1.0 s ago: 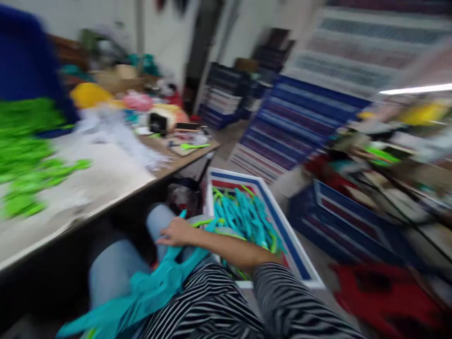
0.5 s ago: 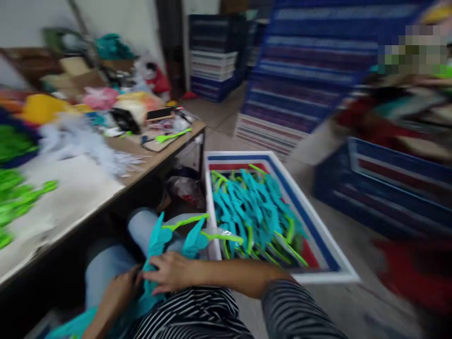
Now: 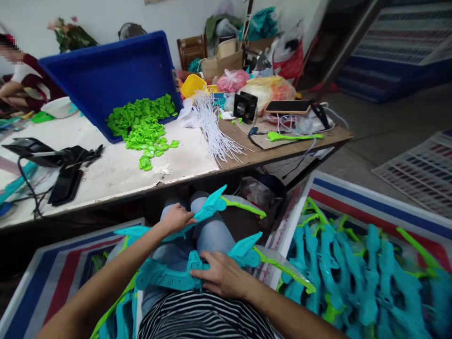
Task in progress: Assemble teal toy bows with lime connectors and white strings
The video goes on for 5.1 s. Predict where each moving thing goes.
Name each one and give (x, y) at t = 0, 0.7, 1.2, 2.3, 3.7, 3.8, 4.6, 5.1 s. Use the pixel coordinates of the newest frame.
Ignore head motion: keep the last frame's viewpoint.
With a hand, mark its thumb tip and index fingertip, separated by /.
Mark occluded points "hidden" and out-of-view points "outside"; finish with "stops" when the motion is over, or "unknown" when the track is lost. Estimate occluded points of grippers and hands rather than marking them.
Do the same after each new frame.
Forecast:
teal toy bow with lime tips: (173, 229) (185, 217) (176, 218) (187, 211) stops
teal toy bow with lime tips: (196, 273) (199, 262) (188, 256) stops
lime plastic connector: hidden hidden (179, 152) (182, 199) (186, 204) (187, 206) hidden hidden
lime plastic connector: hidden hidden hidden (171, 153) (173, 153) (176, 152) (182, 167) (182, 208)
left hand: (197, 219)/(190, 219) (187, 228)/(191, 209) (183, 244)/(190, 235) (183, 208)/(184, 206) (192, 221)/(190, 203) (188, 223)/(190, 206) (186, 206)/(187, 209) (191, 202)/(192, 207)
right hand: (204, 286)/(189, 271) (184, 155)/(182, 156) (180, 152)/(181, 156) (182, 200)/(181, 197) (178, 153)/(176, 154) (180, 152)/(178, 154) (189, 170)/(186, 170) (190, 216)/(187, 213)

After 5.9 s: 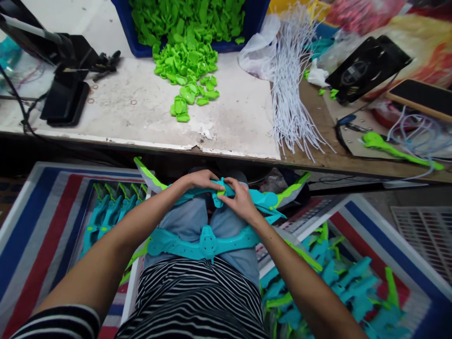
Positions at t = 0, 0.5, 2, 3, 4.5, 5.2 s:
lime plastic connector: hidden hidden hidden (184, 103) (220, 208) (215, 237)
left hand: (226, 190)/(219, 192) (226, 191)/(220, 191) (220, 198)/(216, 187) (212, 243)/(211, 220) (217, 219)/(215, 227) (218, 232)/(217, 226)
right hand: (217, 195)/(220, 181) (221, 196)/(221, 186) (213, 199)/(219, 181) (182, 104)/(183, 105) (221, 213)/(216, 205) (210, 238)/(216, 221)

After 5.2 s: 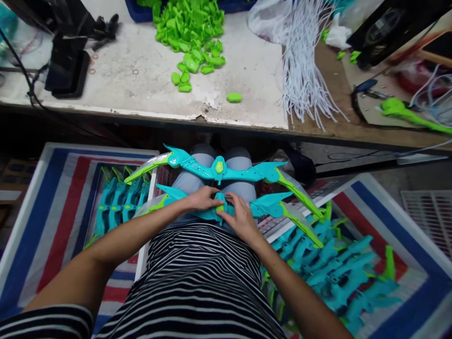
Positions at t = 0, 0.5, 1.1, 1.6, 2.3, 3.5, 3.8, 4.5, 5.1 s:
teal toy bow with lime tips: (220, 209) (221, 210) (218, 208) (220, 209) (218, 212) (216, 207) (216, 201) (229, 208) (229, 208)
lime plastic connector: (234, 97) (234, 97) (243, 110) (240, 113) (218, 209) hidden hidden hidden hidden
white string: hidden hidden hidden hidden hidden hidden hidden (330, 174) (318, 186)
white string: hidden hidden hidden hidden hidden hidden hidden (337, 176) (326, 188)
left hand: (223, 202)/(222, 199) (218, 221)/(228, 202) (222, 211)/(217, 204) (227, 204)/(219, 207) (222, 200)/(218, 203) (204, 210)/(225, 208) (203, 206)/(224, 202) (260, 245)/(261, 243) (288, 245)/(289, 250)
right hand: (216, 208)/(221, 193) (238, 109)/(233, 102) (241, 115)/(241, 111) (236, 120)/(236, 115) (219, 216)/(213, 209) (326, 127)/(320, 128) (306, 107)/(310, 103) (341, 247)/(338, 245) (337, 264)/(328, 259)

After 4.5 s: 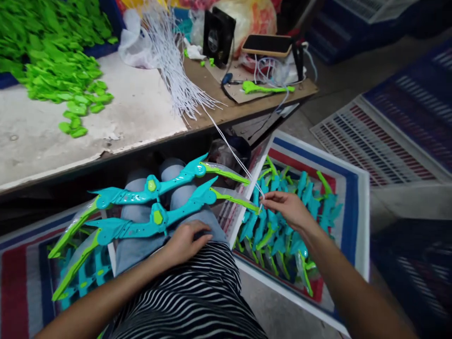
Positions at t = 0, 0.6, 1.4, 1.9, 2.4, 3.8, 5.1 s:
teal toy bow with lime tips: (152, 188) (152, 188) (152, 188) (152, 188) (152, 188) (154, 186) (172, 179)
white string: (232, 151) (233, 161) (233, 165) (200, 236) (206, 233) stops
white string: (234, 151) (238, 161) (232, 144) (218, 157) (232, 189) (235, 185) (120, 211)
left hand: (209, 235)/(213, 232) (241, 218)/(243, 222) (254, 217)/(254, 223) (114, 269)/(108, 286) (149, 230)/(148, 224) (242, 189)/(244, 190) (78, 209)/(102, 212)
right hand: (259, 201)/(261, 200) (270, 213)/(266, 212) (263, 209)/(263, 212) (261, 209)/(265, 213) (268, 201)/(271, 203) (243, 185)/(244, 185) (142, 188)/(129, 184)

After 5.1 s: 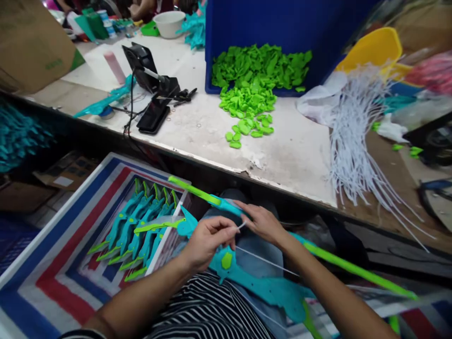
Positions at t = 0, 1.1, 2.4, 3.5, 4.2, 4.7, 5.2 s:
teal toy bow with lime tips: (265, 229) (257, 219) (249, 221) (264, 226) (267, 232) (266, 225) (259, 224)
white string: (272, 264) (237, 222) (226, 216) (289, 226) (297, 230) (216, 202) (197, 198)
left hand: (239, 228)/(235, 233) (185, 174)/(188, 177) (189, 172)/(188, 172) (191, 158)/(189, 162) (193, 164)/(193, 162) (196, 164)/(201, 165) (167, 184)/(171, 179)
right hand: (239, 215)/(230, 202) (243, 214)/(236, 205) (190, 168)/(192, 172) (193, 159)/(189, 161) (192, 159)/(190, 163) (201, 159)/(200, 165) (197, 173)/(192, 172)

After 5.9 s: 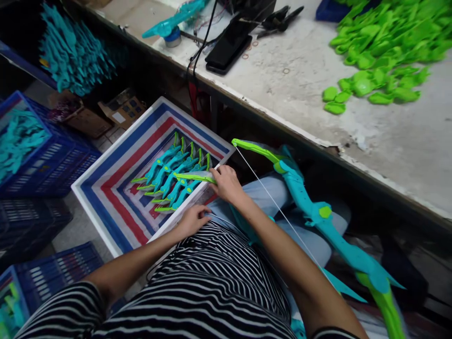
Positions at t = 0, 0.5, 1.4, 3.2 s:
teal toy bow with lime tips: (247, 226) (255, 229) (269, 244) (264, 240)
white string: (230, 226) (257, 264) (233, 230) (258, 222)
left hand: (210, 217)/(211, 214) (214, 199)/(210, 210) (213, 161)/(209, 166) (226, 151)/(234, 153)
right hand: (210, 183)/(209, 170) (213, 185)/(209, 176) (229, 186)/(226, 179) (284, 105)/(280, 114)

